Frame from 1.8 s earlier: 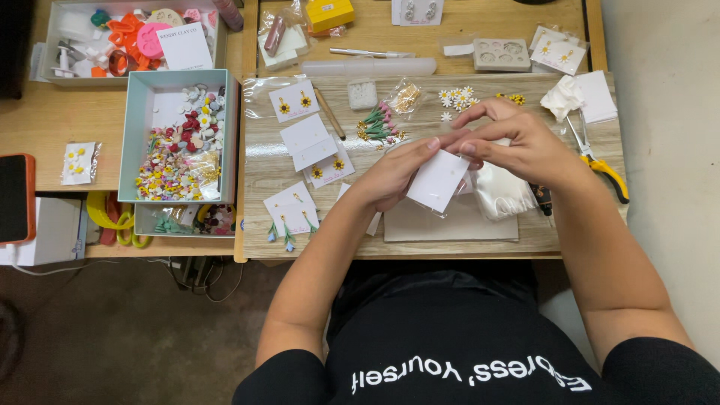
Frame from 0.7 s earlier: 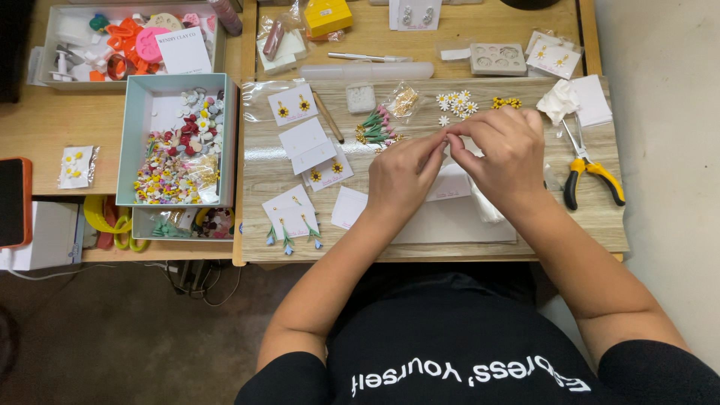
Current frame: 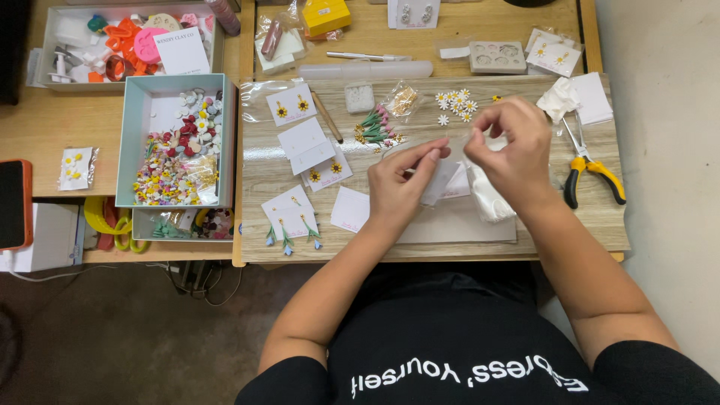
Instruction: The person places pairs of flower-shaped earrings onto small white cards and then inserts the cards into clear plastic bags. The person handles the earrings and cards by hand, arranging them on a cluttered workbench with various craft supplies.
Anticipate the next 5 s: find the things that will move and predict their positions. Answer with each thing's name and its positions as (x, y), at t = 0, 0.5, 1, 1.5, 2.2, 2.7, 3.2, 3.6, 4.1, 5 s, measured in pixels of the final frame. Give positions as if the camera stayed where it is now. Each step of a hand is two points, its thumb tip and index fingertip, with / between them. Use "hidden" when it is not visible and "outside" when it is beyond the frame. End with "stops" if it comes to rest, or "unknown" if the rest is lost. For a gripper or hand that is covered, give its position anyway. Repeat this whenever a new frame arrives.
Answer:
white earring card in clear plastic bag: (439, 180) (416, 161) (412, 159) (444, 172) (469, 172) (466, 172) (464, 175) stops
left hand: (437, 153)/(445, 139) (406, 133)/(413, 119) (401, 134)/(407, 121) (439, 142)/(444, 130) (476, 142)/(484, 132) (473, 144)/(480, 134) (471, 145)/(478, 136) (471, 145)/(478, 136) (472, 148)/(479, 139) (472, 151)/(480, 145)
right hand: (472, 128)/(479, 132) (512, 113)/(512, 115) (582, 102)/(582, 100) (580, 120)/(610, 107) (612, 110)/(608, 107) (609, 130)/(623, 83) (591, 125)/(627, 81) (600, 127)/(619, 92) (593, 134)/(625, 82) (545, 141)/(661, 51)

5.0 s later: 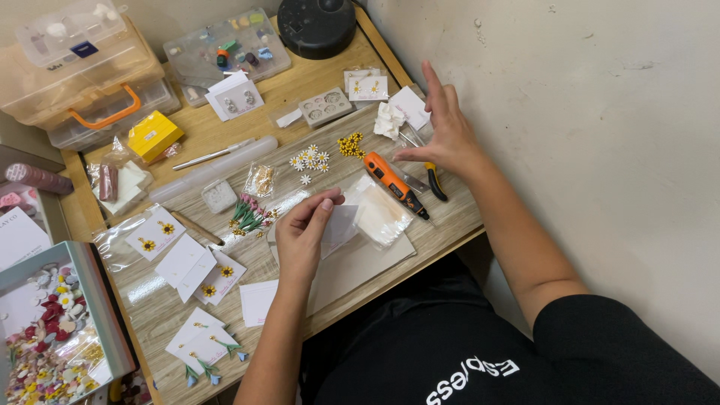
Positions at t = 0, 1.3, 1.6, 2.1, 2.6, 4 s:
white earring card in clear plastic bag: (339, 227) (330, 215) (326, 218) (332, 219) (341, 216) (339, 214)
left hand: (329, 202)/(336, 192) (306, 197)/(304, 181) (295, 202)/(293, 190) (298, 207)/(291, 193) (301, 215)/(302, 206) (310, 216)/(306, 208)
right hand: (389, 160)/(427, 63) (341, 186)/(336, 176) (330, 183)/(325, 176) (335, 184)/(326, 175) (349, 179)/(344, 175) (347, 187)/(335, 173)

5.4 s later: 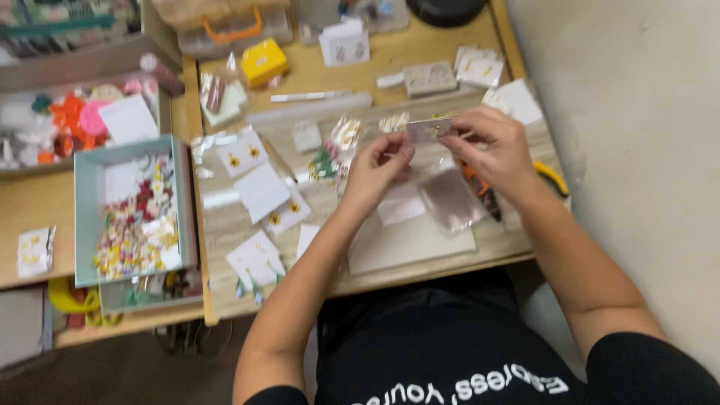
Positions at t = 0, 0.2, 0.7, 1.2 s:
white earring card in clear plastic bag: (429, 130) (462, 71) (477, 52) (472, 66)
left hand: (411, 150)/(409, 137) (438, 87)/(431, 83) (463, 57)/(454, 50) (452, 73)/(445, 68)
right hand: (443, 138)/(448, 125) (477, 81)/(475, 78) (485, 61)/(499, 43) (484, 64)/(487, 50)

